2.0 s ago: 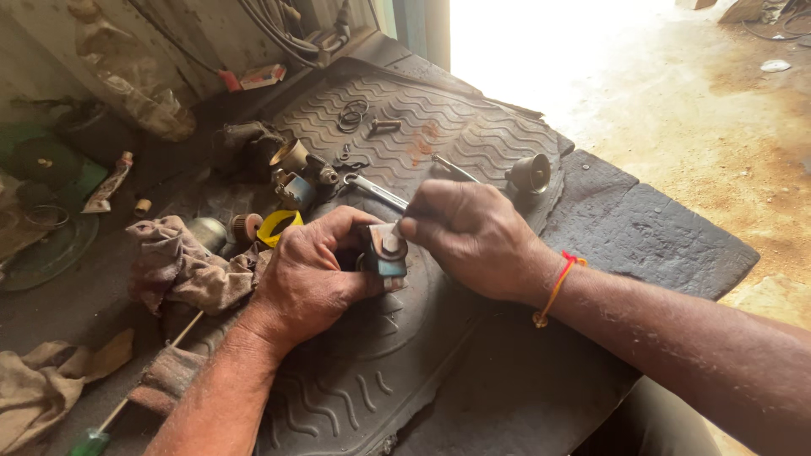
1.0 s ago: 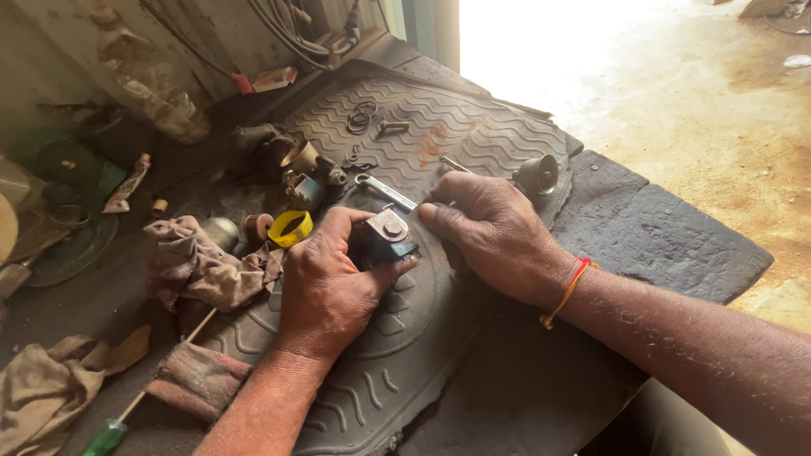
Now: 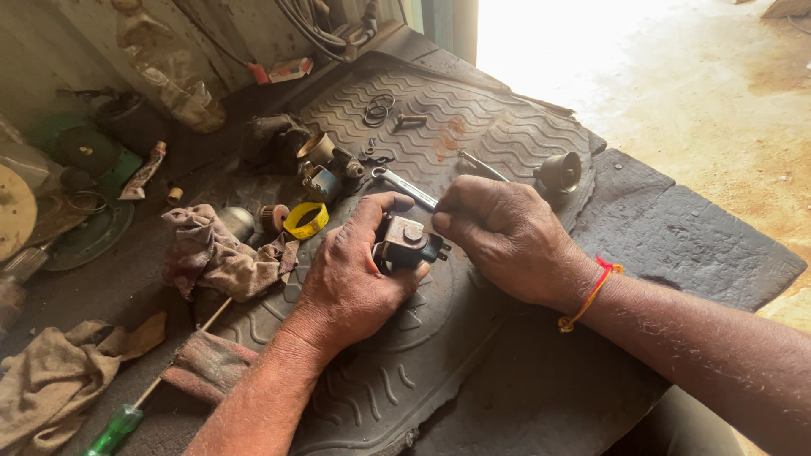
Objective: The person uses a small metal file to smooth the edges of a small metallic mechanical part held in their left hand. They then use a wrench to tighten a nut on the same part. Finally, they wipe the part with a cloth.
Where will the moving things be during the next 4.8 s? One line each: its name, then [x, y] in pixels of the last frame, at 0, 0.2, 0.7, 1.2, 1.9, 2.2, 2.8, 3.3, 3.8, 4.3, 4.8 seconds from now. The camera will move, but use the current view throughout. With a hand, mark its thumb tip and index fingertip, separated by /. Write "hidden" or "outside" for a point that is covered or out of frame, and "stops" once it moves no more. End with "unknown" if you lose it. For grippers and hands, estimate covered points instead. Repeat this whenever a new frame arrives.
small flat metal file: [436, 211] [439, 209] [444, 203] [442, 204] [432, 209] [432, 213] [435, 217] [437, 205] [437, 203] [434, 216] [428, 229]
left hand: [425, 270]/[404, 207] [428, 262]/[406, 207] [429, 254]/[400, 199] stops
right hand: [439, 220]/[444, 221] [443, 221]/[448, 225] [455, 201]/[443, 196] [449, 194]/[457, 210] [442, 204]/[438, 210] [443, 206]/[446, 207] [440, 212]/[446, 211] [446, 200]/[451, 200] [448, 207]/[451, 209] [444, 216]/[443, 213] [444, 219]/[445, 223]

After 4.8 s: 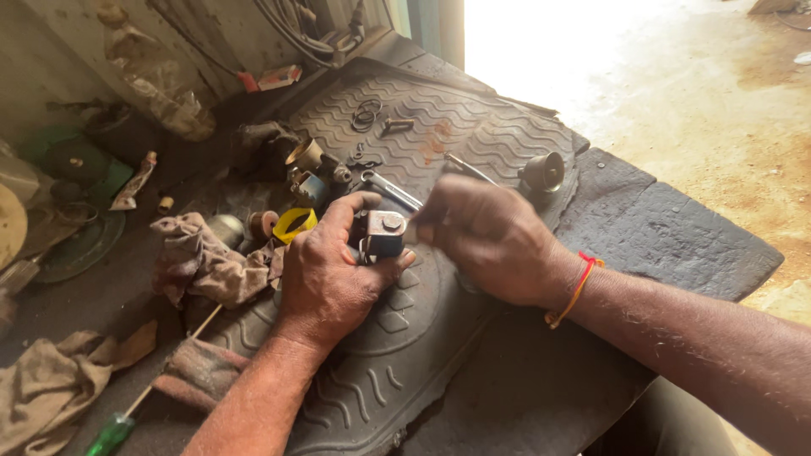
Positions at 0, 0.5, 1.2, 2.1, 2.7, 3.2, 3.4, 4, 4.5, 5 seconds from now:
small flat metal file: [412, 232] [416, 221] [422, 211] [397, 222] [410, 204] [428, 194] [420, 214] [428, 183] stops
left hand: [410, 256]/[377, 199] [416, 257]/[382, 200] [416, 246]/[366, 213] [404, 239]/[367, 216] [400, 240]/[367, 209] [384, 268]/[372, 213] [378, 271]/[388, 209] [373, 264]/[382, 224] [372, 263]/[392, 224] [391, 274]/[389, 217]
right hand: [427, 221]/[429, 226] [425, 225]/[426, 225] [438, 209]/[426, 202] [410, 227]/[416, 220] [434, 210]/[429, 203] [442, 190]/[449, 192] [436, 207]/[441, 206] [449, 184]/[444, 182] stops

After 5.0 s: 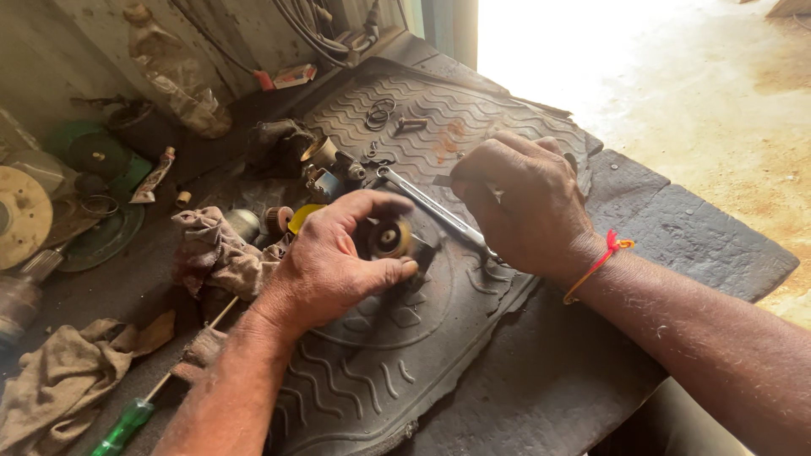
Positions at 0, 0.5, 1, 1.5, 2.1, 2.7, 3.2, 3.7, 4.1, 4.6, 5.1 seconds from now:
small metal solenoid valve with brass end: [398, 243] [414, 236] [401, 236] [401, 237] [396, 237] [400, 238] [412, 229] [417, 231] [419, 233] [410, 226] [408, 230]
small flat metal file: [444, 181] [451, 174] [432, 206] [422, 209] [428, 222] [426, 215] [431, 192] [416, 214] [420, 223] [413, 236] [413, 238]
left hand: [407, 270]/[406, 214] [423, 253]/[416, 239] [412, 249]/[407, 238] [409, 255]/[404, 245] [409, 254]/[407, 248] [404, 257]/[404, 241] [413, 242]/[404, 225] [420, 235]/[409, 227] [422, 238]/[409, 228] [418, 243]/[409, 224] [415, 240]/[409, 229]
right hand: [463, 178]/[464, 184] [470, 182]/[463, 179] [443, 204]/[444, 197] [431, 214]/[433, 200] [438, 221]/[444, 215] [436, 215]/[440, 206] [445, 193]/[443, 193] [431, 210]/[429, 203] [426, 223]/[426, 219] [422, 227]/[422, 226] [422, 235]/[425, 231]

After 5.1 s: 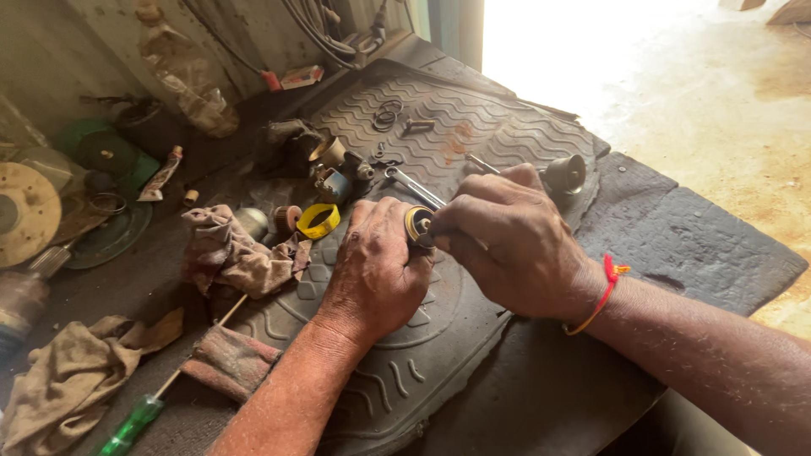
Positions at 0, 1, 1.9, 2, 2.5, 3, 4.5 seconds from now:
small metal solenoid valve with brass end: [419, 229] [421, 228] [317, 196] [382, 224] [384, 221] [386, 219] [402, 248]
small flat metal file: [427, 237] [431, 213] [432, 212] [432, 212] [435, 227] [439, 242] hidden
crumpled stained pinkish cloth: [238, 255] [238, 255] [238, 255] [238, 255] [202, 260] [242, 216] [381, 213]
left hand: [427, 239]/[421, 229] [428, 233]/[414, 217] [343, 197]/[342, 192] [401, 229]/[399, 221] [386, 225]/[384, 221] [402, 227]/[395, 224] [430, 264]/[434, 247]
right hand: [436, 235]/[439, 230] [443, 218]/[444, 207] [451, 213]/[449, 209] [450, 212]/[445, 207] [230, 258]/[217, 221] [281, 114]/[266, 99] [431, 254]/[411, 248]

